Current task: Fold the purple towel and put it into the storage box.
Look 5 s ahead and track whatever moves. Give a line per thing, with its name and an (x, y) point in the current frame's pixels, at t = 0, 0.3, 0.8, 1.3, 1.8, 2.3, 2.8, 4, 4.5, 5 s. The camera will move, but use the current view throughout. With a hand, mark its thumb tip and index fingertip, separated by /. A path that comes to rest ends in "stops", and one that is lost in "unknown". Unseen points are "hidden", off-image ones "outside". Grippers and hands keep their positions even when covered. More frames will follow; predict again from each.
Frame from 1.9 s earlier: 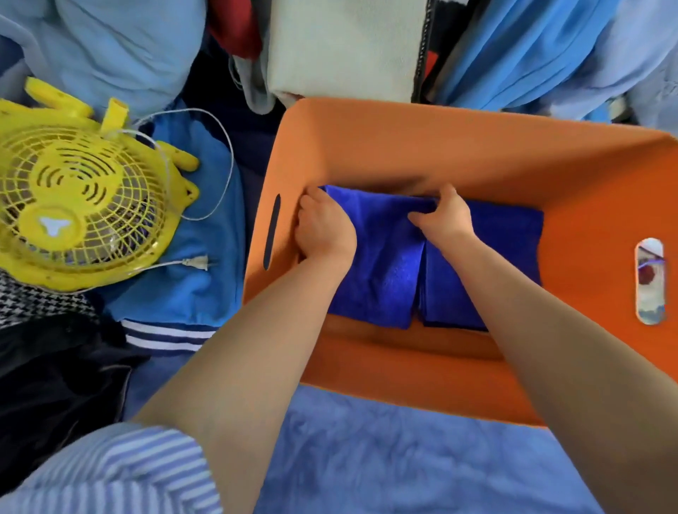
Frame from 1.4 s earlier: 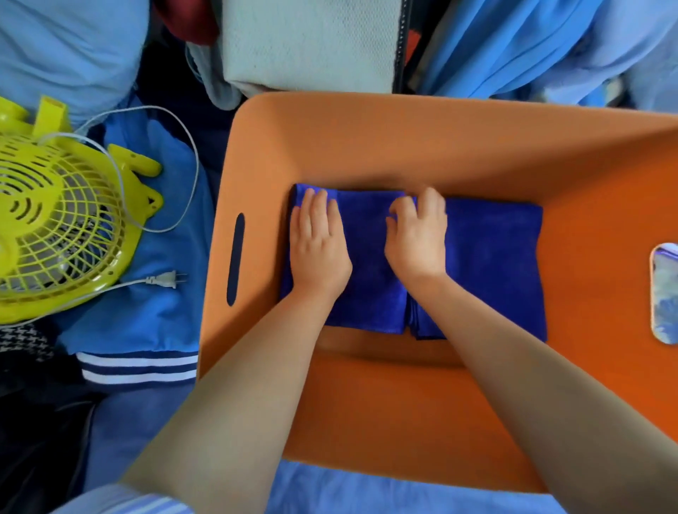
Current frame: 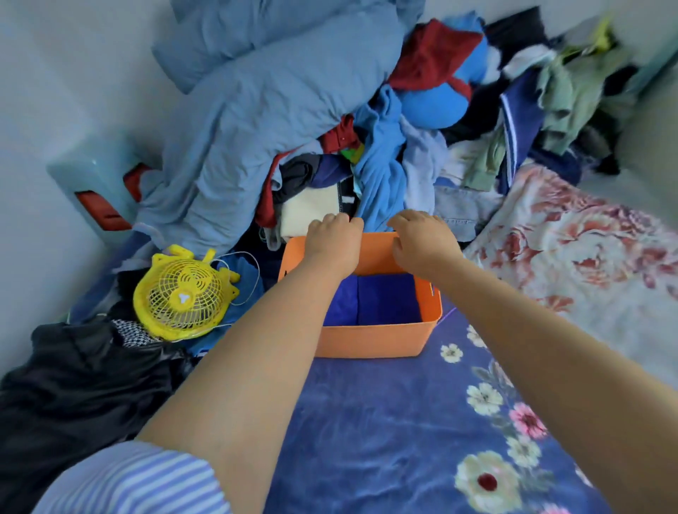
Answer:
left hand: (338, 240)/(349, 225) (416, 251)/(425, 229) unknown
right hand: (400, 237)/(392, 224) (537, 271)/(521, 241) unknown

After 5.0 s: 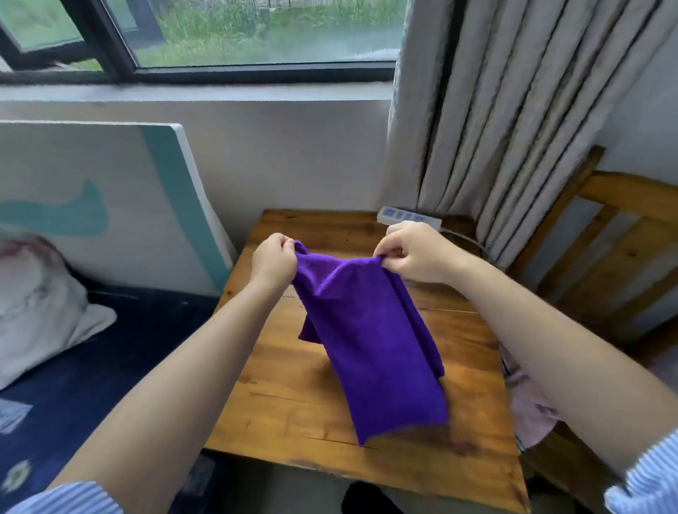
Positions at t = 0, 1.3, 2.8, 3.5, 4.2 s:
purple towel: (371, 339) (329, 371) (331, 373) (308, 243) (312, 280)
left hand: (282, 238)/(289, 246) (282, 342)/(275, 345) (252, 346)/(251, 350) (250, 179)/(252, 179) (252, 288)/(244, 285)
right hand: (381, 258)/(371, 257) (372, 435)/(377, 436) (361, 355)/(364, 357) (385, 170)/(380, 179) (379, 310)/(376, 309)

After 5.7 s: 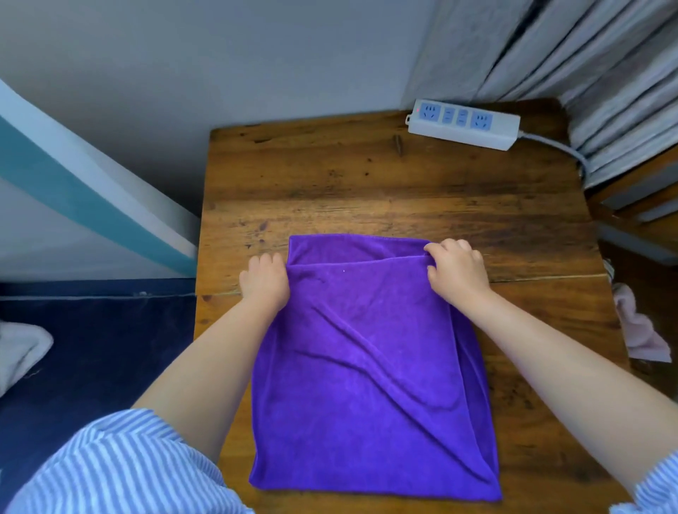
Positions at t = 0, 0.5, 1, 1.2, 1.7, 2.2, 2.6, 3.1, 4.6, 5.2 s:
purple towel: (371, 371) (370, 371) (370, 374) (369, 371) (389, 357) (385, 345) (387, 342) (385, 361) (317, 370) (279, 73)
left hand: (272, 272)/(274, 260) (272, 287)/(271, 284) (285, 304)/(276, 309) (292, 292)/(282, 294) (310, 268)/(329, 269) (303, 233)/(301, 233) (317, 232)/(314, 233) (298, 235)/(296, 240) unknown
right hand: (431, 259)/(427, 241) (411, 313)/(406, 315) (410, 276)/(404, 271) (430, 273)/(426, 287) (489, 278)/(497, 287) (495, 263)/(494, 265) (485, 260)/(483, 264) (500, 260)/(497, 265) unknown

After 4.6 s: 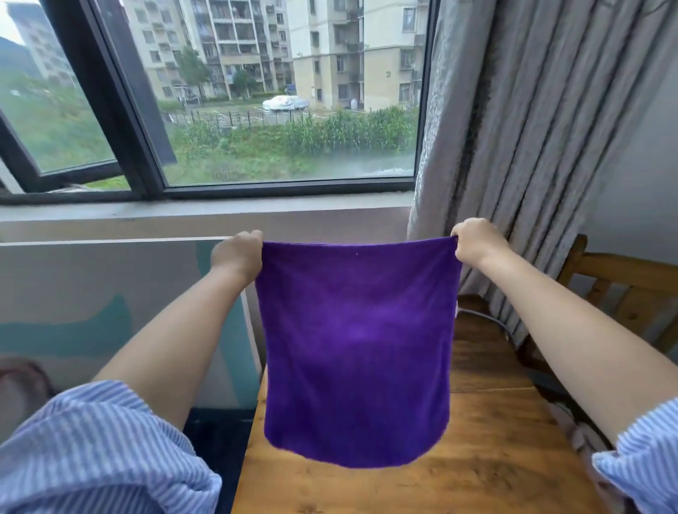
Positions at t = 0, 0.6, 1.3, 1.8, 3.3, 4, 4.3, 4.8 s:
purple towel: (358, 348) (349, 264) (370, 405) (373, 433) (374, 429) (375, 431) (375, 438) (374, 459)
left hand: (244, 246)/(251, 244) (257, 241)/(260, 242) (289, 479)/(293, 480) outside/(293, 510) (317, 361)/(312, 350) (312, 362)/(310, 362) (300, 388)/(297, 386) (292, 474)/(291, 471)
right hand: (466, 244)/(455, 238) (447, 235)/(439, 234) (468, 474)/(461, 471) outside (415, 355)/(422, 345) (435, 359)/(432, 356) (454, 385)/(447, 385) (499, 509)/(478, 491)

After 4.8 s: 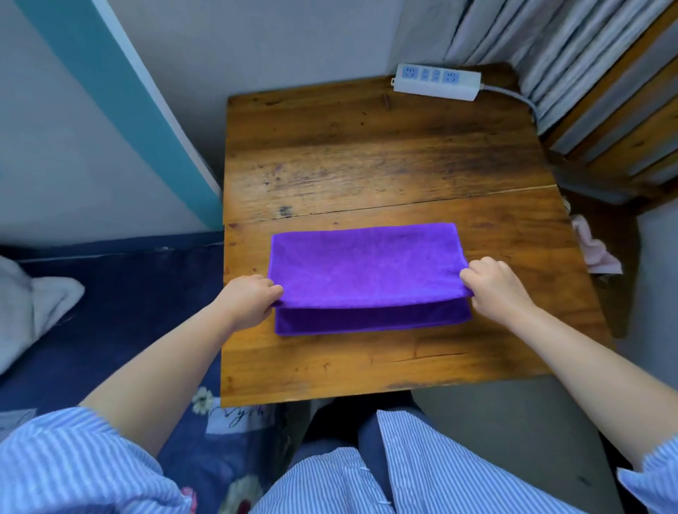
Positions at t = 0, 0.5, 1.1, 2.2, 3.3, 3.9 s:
purple towel: (369, 276) (369, 281) (368, 280) (368, 280) (368, 281) (345, 278)
left hand: (279, 299)/(277, 295) (276, 323)/(281, 316) (330, 268)/(332, 254) (323, 302)/(304, 279) (384, 292)/(371, 259) (305, 305)/(294, 282)
right hand: (502, 313)/(485, 300) (481, 311)/(469, 305) (369, 276)/(358, 253) (420, 279)/(430, 253) (452, 314)/(460, 312) (374, 277)/(375, 273)

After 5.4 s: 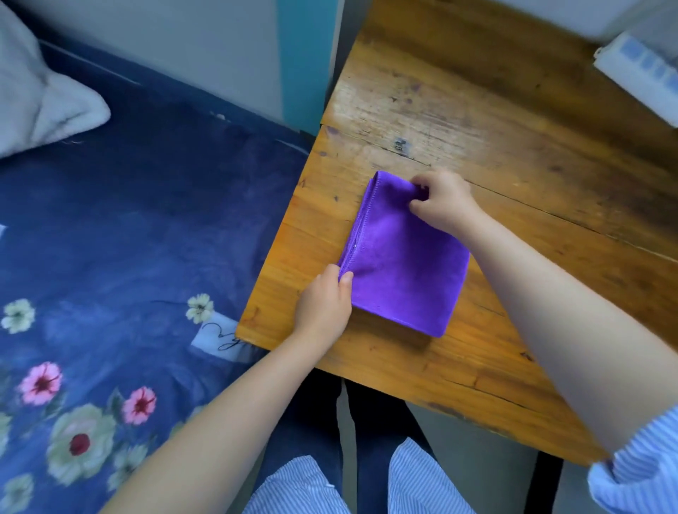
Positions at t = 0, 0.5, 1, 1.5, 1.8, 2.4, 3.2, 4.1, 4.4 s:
purple towel: (403, 254) (400, 255) (400, 255) (402, 266) (399, 265) (227, 289) outside outside outside
left hand: (345, 268)/(340, 286) (351, 275)/(345, 246) (381, 279)/(370, 242) (403, 211)/(404, 190) (387, 217)/(380, 208) (170, 325)/(145, 308) unknown
right hand: (418, 200)/(412, 194) (436, 210)/(446, 185) (450, 222)/(463, 192) (444, 241)/(470, 223) (438, 238)/(442, 220) (266, 256)/(235, 241) unknown

